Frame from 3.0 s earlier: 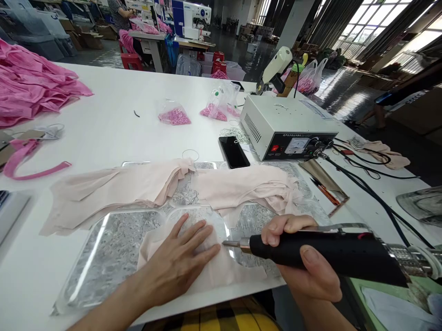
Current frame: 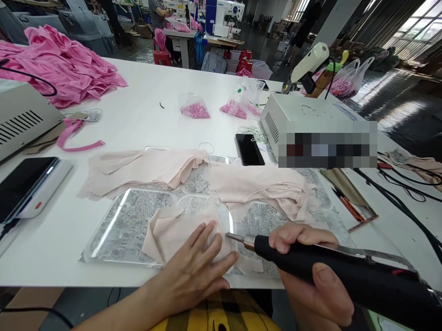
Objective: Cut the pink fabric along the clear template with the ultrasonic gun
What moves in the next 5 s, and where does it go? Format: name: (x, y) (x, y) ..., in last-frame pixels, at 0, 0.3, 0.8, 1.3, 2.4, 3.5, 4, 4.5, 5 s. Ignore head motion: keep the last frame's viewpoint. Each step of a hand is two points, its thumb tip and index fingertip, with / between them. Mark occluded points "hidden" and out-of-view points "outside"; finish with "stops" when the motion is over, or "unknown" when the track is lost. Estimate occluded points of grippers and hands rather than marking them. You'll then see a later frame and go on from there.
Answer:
black ultrasonic gun: (338, 271) (338, 268) (345, 273) (349, 277) (399, 314) (352, 287) (374, 295) (399, 304) outside
pale pink fabric piece: (190, 235) (189, 235) (188, 235) (188, 234) (186, 233) (201, 236) (165, 217) (144, 204) (144, 204)
left hand: (229, 284)/(238, 254) (229, 283)/(237, 254) (230, 284)/(237, 254) (230, 283)/(237, 255) (228, 278)/(237, 254) (180, 237)/(183, 220) (149, 202)/(151, 205) (238, 187)/(237, 180) (251, 202)/(238, 208)
right hand: (321, 263)/(306, 246) (318, 261)/(304, 244) (326, 267)/(312, 249) (332, 272)/(317, 255) (395, 319)/(362, 283) (401, 299)/(371, 275) unknown

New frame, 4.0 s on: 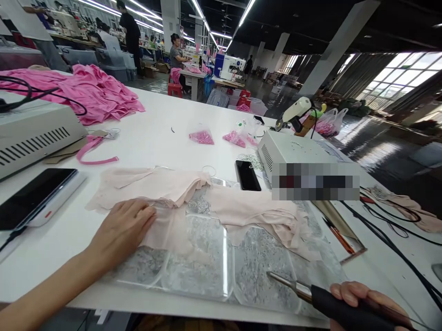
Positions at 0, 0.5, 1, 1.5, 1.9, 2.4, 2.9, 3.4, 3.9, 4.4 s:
black ultrasonic gun: (364, 324) outside outside outside outside outside (420, 307) (423, 304) (427, 312) (420, 303)
pale pink fabric piece: (164, 234) (145, 219) stops
pale pink fabric piece: hidden (259, 202) (258, 207) (228, 256) (232, 274) (241, 275) (244, 272) stops
left hand: (159, 217)/(158, 220) (239, 209)/(238, 203) (252, 223)/(239, 229) (236, 265)/(234, 261) (246, 295)/(261, 283) (260, 268)/(273, 265) (255, 264)/(274, 260) (247, 261)/(273, 261) (244, 263)/(273, 263) (271, 266)/(282, 258)

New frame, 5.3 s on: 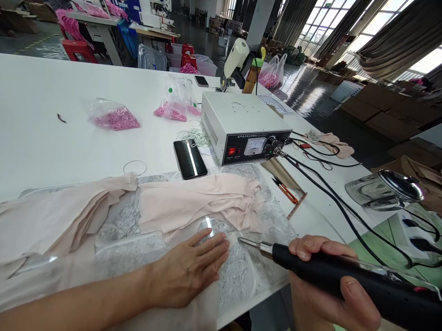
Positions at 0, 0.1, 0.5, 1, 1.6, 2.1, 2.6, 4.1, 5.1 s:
black ultrasonic gun: (345, 277) (345, 277) (344, 280) (345, 278) (345, 277) (339, 271) (334, 266) (343, 283) (355, 292)
pale pink fabric piece: (186, 303) (186, 304) (186, 305) (186, 305) (186, 305) (185, 305) (185, 305) (185, 306) (174, 309)
left hand: (219, 274)/(232, 254) (220, 275)/(232, 254) (221, 276)/(233, 254) (222, 276)/(233, 254) (222, 276)/(232, 253) (222, 277)/(233, 253) (221, 275)/(231, 254) (223, 276)/(232, 255) (207, 321)/(218, 290)
right hand: (348, 282)/(328, 253) (349, 282)/(328, 252) (353, 287)/(329, 254) (348, 285)/(328, 255) (343, 282)/(326, 257) (336, 272)/(321, 249) (330, 266)/(316, 247) (331, 285)/(314, 263) (341, 288)/(326, 261)

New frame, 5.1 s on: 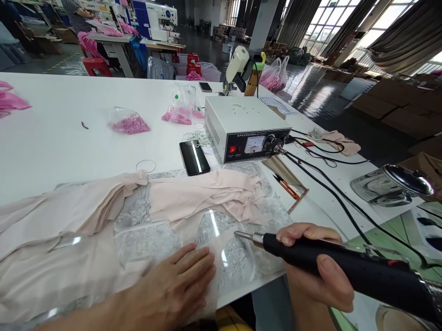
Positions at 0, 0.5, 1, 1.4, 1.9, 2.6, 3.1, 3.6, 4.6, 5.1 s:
black ultrasonic gun: (335, 262) (337, 272) (340, 273) (341, 273) (348, 278) (335, 273) (343, 279) (329, 274) (330, 277) (313, 276)
left hand: (209, 295)/(218, 271) (204, 302)/(214, 279) (209, 290)/(220, 271) (216, 276)/(229, 263) (212, 278)/(230, 265) (215, 278)/(225, 267) (212, 282)/(225, 270) (215, 281)/(225, 269) (211, 282)/(222, 273) (211, 283)/(222, 274)
right hand: (323, 260)/(311, 239) (332, 272)/(319, 251) (331, 273)/(319, 250) (334, 274)/(322, 251) (344, 280)/(329, 255) (342, 281)/(326, 255) (341, 285)/(326, 255) (337, 277)/(323, 256) (339, 283)/(322, 260) (313, 280)/(300, 259)

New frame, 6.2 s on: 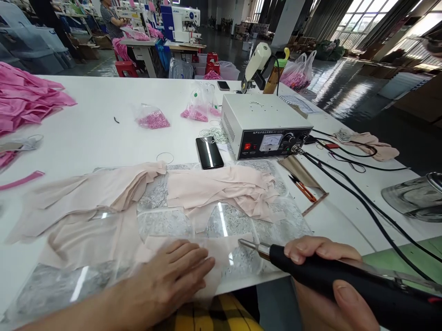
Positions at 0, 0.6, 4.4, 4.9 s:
black ultrasonic gun: (342, 279) (349, 298) hidden (296, 276)
pale pink fabric piece: (183, 260) (169, 261) (169, 253) (168, 253)
left hand: (204, 278)/(217, 264) (197, 272)/(212, 254) (226, 310)/(223, 257) (225, 313)/(223, 257)
right hand: (340, 278)/(327, 257) (340, 296)/(327, 275) unknown

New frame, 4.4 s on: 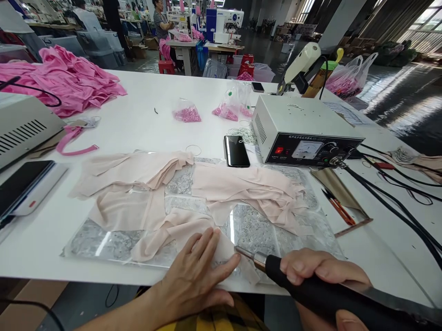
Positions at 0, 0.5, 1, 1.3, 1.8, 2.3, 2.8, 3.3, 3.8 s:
black ultrasonic gun: hidden (334, 291) (330, 280) (322, 268) (313, 261) (320, 262) (372, 315) outside outside
pale pink fabric piece: (188, 235) (187, 235) (187, 234) (187, 234) (187, 233) (186, 233) (193, 246) (193, 243) (190, 240)
left hand: (235, 305)/(240, 253) (235, 307)/(239, 253) (236, 308)/(239, 252) (235, 308)/(240, 253) (235, 308)/(239, 252) (234, 315)/(237, 253) (218, 249)/(229, 244) (239, 234)/(242, 231) (241, 251)/(248, 251)

